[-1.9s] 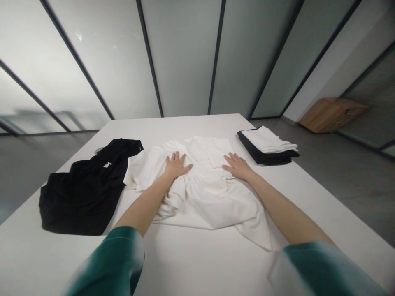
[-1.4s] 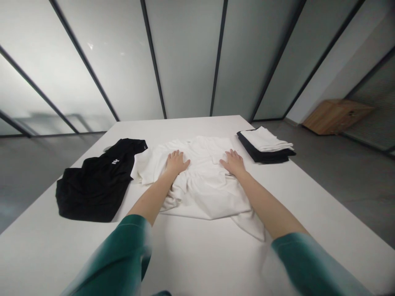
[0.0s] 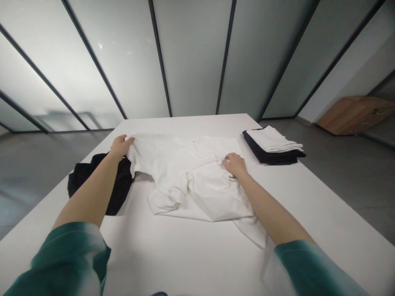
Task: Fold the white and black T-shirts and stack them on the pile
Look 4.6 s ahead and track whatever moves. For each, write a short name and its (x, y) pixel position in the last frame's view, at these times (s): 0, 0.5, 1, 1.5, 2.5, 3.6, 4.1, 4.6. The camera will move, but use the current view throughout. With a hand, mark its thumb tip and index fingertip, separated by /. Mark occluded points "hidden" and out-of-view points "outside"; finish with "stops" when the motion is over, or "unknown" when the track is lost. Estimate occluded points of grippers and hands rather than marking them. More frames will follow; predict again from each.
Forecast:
right hand: (225, 161)/(225, 159) (225, 161)/(225, 159) (225, 161)/(225, 159) (225, 161)/(224, 159) (225, 161)/(224, 159) (226, 161)/(225, 158) (221, 163)/(225, 155) (217, 152)/(221, 147)

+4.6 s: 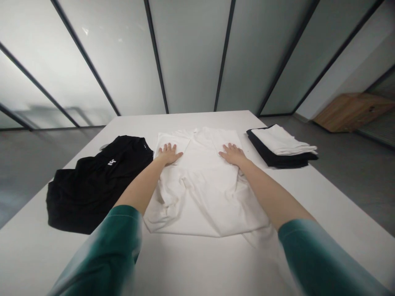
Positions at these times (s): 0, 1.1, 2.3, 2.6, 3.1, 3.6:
white T-shirt: (200, 176) (200, 168) (200, 157) (200, 156) (199, 155) (200, 161)
left hand: (182, 153)/(175, 146) (182, 146)/(179, 143) (177, 163)/(171, 153) (180, 185)/(174, 177) (165, 179)/(170, 168) (157, 186)/(170, 175)
right hand: (220, 154)/(224, 147) (220, 149)/(222, 143) (228, 158)/(232, 151) (225, 177)/(231, 178) (240, 178)/(232, 173) (255, 170)/(246, 163)

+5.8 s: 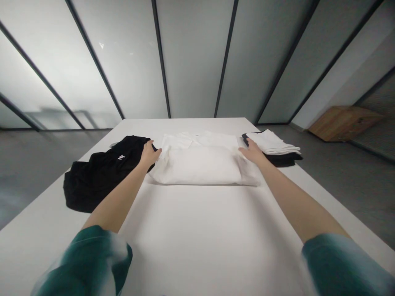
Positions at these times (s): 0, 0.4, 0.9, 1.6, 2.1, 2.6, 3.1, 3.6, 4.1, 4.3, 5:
white T-shirt: (202, 160) (201, 162) (205, 177) (206, 178) (202, 164) (200, 167) (204, 165) stops
left hand: (160, 149)/(155, 141) (163, 170)/(163, 166) (163, 176)/(159, 167) (151, 157)/(149, 159) (155, 137)/(154, 137) (159, 145)/(155, 140) (159, 175)/(150, 178) (151, 174)/(148, 178) (146, 178)/(143, 178) stops
right hand: (239, 148)/(244, 139) (231, 172)/(232, 164) (245, 178)/(246, 173) (255, 158)/(258, 159) (249, 136)/(249, 135) (234, 142)/(239, 135) (255, 172)/(257, 169) (257, 174)/(259, 177) (260, 178)/(261, 174) (261, 177)/(262, 173) (262, 185)/(258, 183)

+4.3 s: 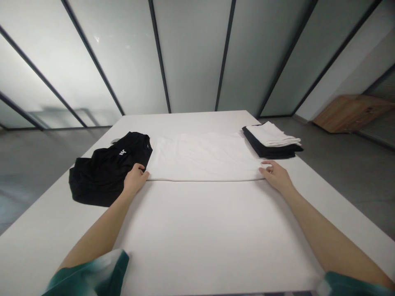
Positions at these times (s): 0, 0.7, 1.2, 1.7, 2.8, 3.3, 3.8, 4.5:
white T-shirt: (202, 158) (201, 158) (199, 157) (203, 159) (211, 135) (204, 140) (200, 155) (201, 155)
left hand: (146, 173)/(144, 170) (146, 172)/(144, 170) (175, 156)/(176, 153) (202, 139)/(201, 135) (180, 105)/(182, 99) (169, 144)/(171, 140) (170, 164)/(169, 163) (172, 166)/(169, 160)
right hand: (260, 169)/(261, 165) (261, 177)/(257, 175) (245, 174)/(245, 179) (206, 183)/(203, 185) (256, 117)/(262, 114) (240, 150)/(239, 148) (233, 167)/(230, 165) (232, 167)/(230, 161)

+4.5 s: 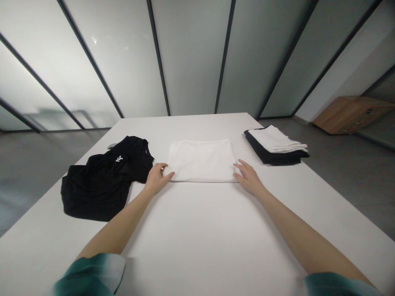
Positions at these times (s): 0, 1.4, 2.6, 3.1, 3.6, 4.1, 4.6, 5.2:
white T-shirt: (202, 161) (199, 174) stops
left hand: (172, 173)/(168, 167) (178, 154)/(175, 149) (182, 166)/(178, 158) (183, 166)/(179, 158) (183, 166)/(180, 159) (183, 166)/(181, 159) (183, 166)/(181, 158) (185, 168)/(181, 166)
right hand: (235, 174)/(232, 166) (220, 176)/(217, 174) (217, 158)/(222, 158) (213, 147)/(214, 144) (215, 147)/(219, 142) (223, 145)/(229, 136) (212, 172)/(214, 161) (207, 177)/(209, 166)

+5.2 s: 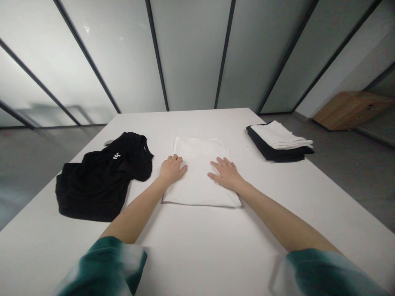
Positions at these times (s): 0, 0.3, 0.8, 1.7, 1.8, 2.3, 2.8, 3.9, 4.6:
white T-shirt: (201, 171) (201, 171) (201, 170) (204, 158) (203, 154) (201, 157) stops
left hand: (186, 165)/(182, 163) (186, 167)/(185, 167) (181, 204)/(183, 190) (174, 144)/(174, 144) (177, 137)/(176, 136) (181, 143)/(178, 136) (179, 157)/(174, 150) (175, 160)/(173, 157) (175, 160)/(173, 155)
right hand: (209, 174)/(211, 163) (210, 175)/(208, 169) (221, 201)/(219, 193) (235, 149)/(236, 152) (229, 140)/(231, 143) (218, 141)/(220, 135) (221, 155)/(224, 149) (217, 158)/(221, 154) (212, 152)/(210, 153)

